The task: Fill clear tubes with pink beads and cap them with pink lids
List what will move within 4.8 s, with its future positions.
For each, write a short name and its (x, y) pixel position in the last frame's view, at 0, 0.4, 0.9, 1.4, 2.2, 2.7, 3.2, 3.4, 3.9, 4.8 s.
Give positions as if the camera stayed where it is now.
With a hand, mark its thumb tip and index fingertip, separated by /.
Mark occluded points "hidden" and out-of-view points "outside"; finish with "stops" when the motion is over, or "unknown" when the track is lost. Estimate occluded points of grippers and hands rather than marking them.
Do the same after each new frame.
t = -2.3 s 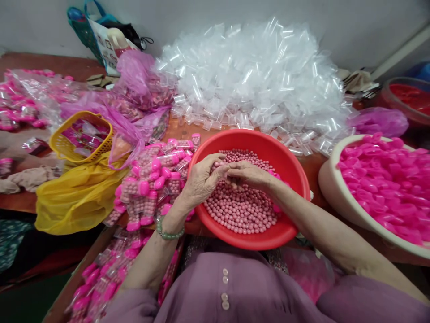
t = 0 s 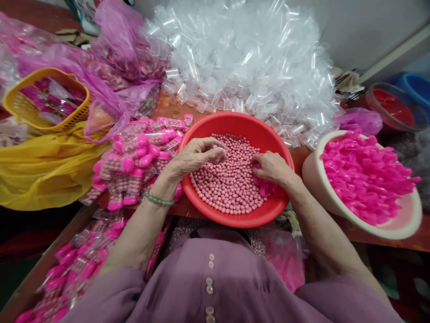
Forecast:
clear tube for pink beads: (216, 154) (214, 154) (208, 149) (205, 147) (202, 140) (200, 140) (198, 138) (196, 137) (203, 139) (202, 146)
pink lid: (256, 165) (258, 161) hidden hidden (218, 146) (217, 145) (212, 136) (209, 133) (216, 128) (201, 133)
left hand: (227, 151)/(225, 153) (226, 152)/(222, 152) (224, 151)/(219, 150) (222, 146)/(216, 145) (220, 141)/(212, 139) (218, 140)/(209, 138) (216, 139)/(207, 135) (214, 138)/(205, 134) (219, 143)/(212, 139) (216, 144)/(213, 151)
right hand: (255, 167)/(253, 165) (255, 163)/(259, 156) unknown

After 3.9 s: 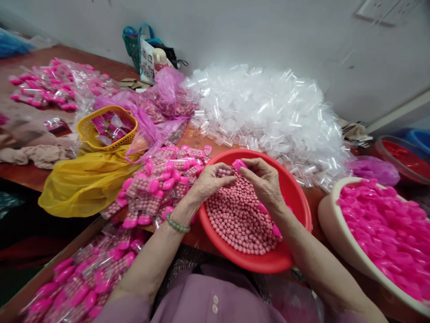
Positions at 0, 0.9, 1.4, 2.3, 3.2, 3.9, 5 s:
clear tube for pink beads: (225, 172) (225, 179) (225, 182) (227, 185) (226, 175) (240, 192) (163, 183)
pink lid: (239, 165) (226, 168) (226, 171) (227, 173) (233, 169) (249, 193) (172, 176)
left hand: (240, 178)/(233, 173) (239, 180)/(234, 185) (237, 182)/(233, 189) (225, 165)/(226, 173) (241, 180)/(238, 167) (241, 196)/(251, 184) (174, 184)/(173, 167)
right hand: (238, 170)/(239, 164) (219, 196)/(224, 164) (221, 190)/(223, 166) (220, 190)/(223, 170) (242, 177)/(230, 158) (244, 160)/(226, 174) (236, 168)/(228, 175)

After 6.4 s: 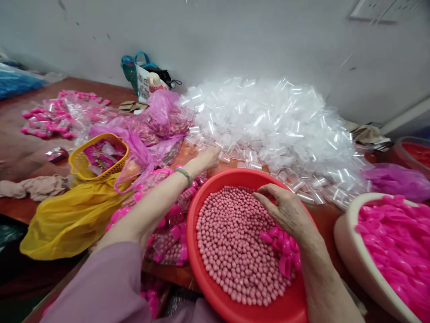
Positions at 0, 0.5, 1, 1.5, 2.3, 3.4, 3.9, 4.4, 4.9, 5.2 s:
clear tube for pink beads: hidden hidden (233, 155) (236, 192) hidden hidden (237, 212) (238, 211) (239, 203) (236, 202)
clear tube for pink beads: hidden hidden hidden (244, 196) hidden hidden (249, 219) (244, 222) stops
left hand: (220, 158)/(219, 154) (229, 162)/(227, 157) (232, 161)/(228, 161) (242, 205)/(240, 199) (218, 205)/(231, 198) unknown
right hand: (256, 193)/(255, 195) (258, 192)/(259, 195) (257, 188)/(259, 174) (245, 201)/(242, 192) (250, 200)/(247, 194) (245, 227)/(235, 228) (251, 230)/(246, 221) (249, 230)/(239, 221) (248, 229)/(240, 217) (248, 231)/(240, 217)

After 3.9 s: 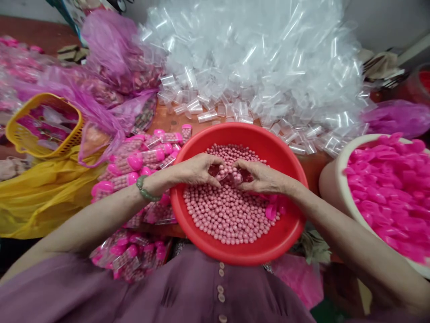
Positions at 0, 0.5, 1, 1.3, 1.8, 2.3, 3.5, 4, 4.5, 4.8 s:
clear tube for pink beads: (223, 171) (223, 169) (222, 161) (218, 161) (216, 167) (212, 167) (211, 166) (212, 173) (231, 203) (223, 199)
left hand: (224, 188)/(226, 176) (228, 184)/(231, 169) (227, 175)/(232, 164) (226, 172)/(228, 159) (226, 183)/(227, 171) (221, 186)/(220, 174) (216, 162)/(219, 156) (224, 173)/(224, 167) (246, 208)/(242, 196) (237, 197)/(231, 189)
right hand: (238, 187)/(234, 179) (238, 186)/(228, 180) (237, 186)/(229, 177) (237, 188)/(230, 176) (221, 178)/(218, 163) (215, 178)/(216, 164) (249, 170)/(253, 167) (250, 192)/(256, 193) (272, 177)/(269, 164) (256, 190)/(256, 177)

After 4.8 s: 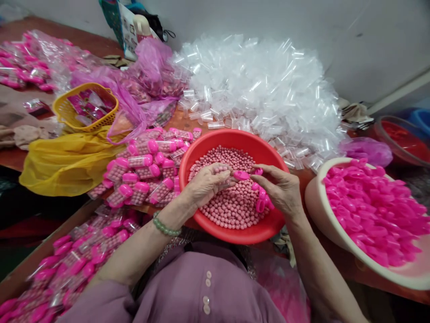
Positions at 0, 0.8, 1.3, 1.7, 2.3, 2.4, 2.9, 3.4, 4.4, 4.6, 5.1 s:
clear tube for pink beads: (225, 177) (221, 171) (218, 169) (215, 170) (215, 169) (214, 169) (213, 170) (214, 173) (198, 171) (121, 182) hidden
pink lid: (241, 175) (238, 171) (223, 161) (219, 162) (218, 160) (217, 161) (216, 161) (216, 162) (204, 164) (130, 173) hidden
left hand: (236, 173)/(232, 172) (234, 170)/(231, 168) (235, 174)/(235, 174) (233, 176)/(233, 176) (238, 179)/(231, 175) (237, 177)/(227, 177) (229, 169)/(221, 177) (227, 168)/(222, 180) (200, 154)/(204, 170) (135, 175)/(136, 179) (143, 177)/(146, 161)
right hand: (251, 175)/(251, 167) (241, 176)/(234, 160) (224, 164)/(221, 156) (222, 164)/(218, 156) (221, 163)/(218, 156) (220, 164)/(217, 157) (211, 180)/(215, 154) (210, 181)/(213, 152) (208, 184)/(204, 153) (218, 175)/(211, 155) (231, 180)/(232, 171)

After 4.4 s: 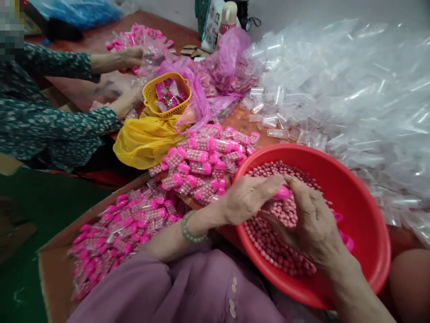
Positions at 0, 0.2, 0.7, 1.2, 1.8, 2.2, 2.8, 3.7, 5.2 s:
clear tube for pink beads: (270, 196) (185, 177) hidden hidden hidden hidden hidden hidden hidden
pink lid: (282, 192) (194, 170) hidden hidden hidden hidden hidden hidden hidden
clear tube for pink beads: hidden hidden (295, 203) (296, 195) (296, 184) (294, 188) (294, 187) (288, 192) (293, 209)
left hand: (280, 178)/(279, 197) (198, 173)/(196, 177) (204, 178)/(211, 163) (303, 213)/(311, 190) (310, 196)/(304, 196) (312, 204)/(303, 202) (309, 200)/(301, 200) (301, 208)/(294, 198) (304, 227)/(305, 210)
right hand: (269, 210)/(291, 182) (283, 202)/(289, 181) (288, 207)/(291, 196) (304, 201)/(297, 192) (302, 196)/(308, 184) (296, 194)/(299, 188) (302, 194)/(307, 192) (299, 193)/(311, 195) (347, 194)/(342, 192)

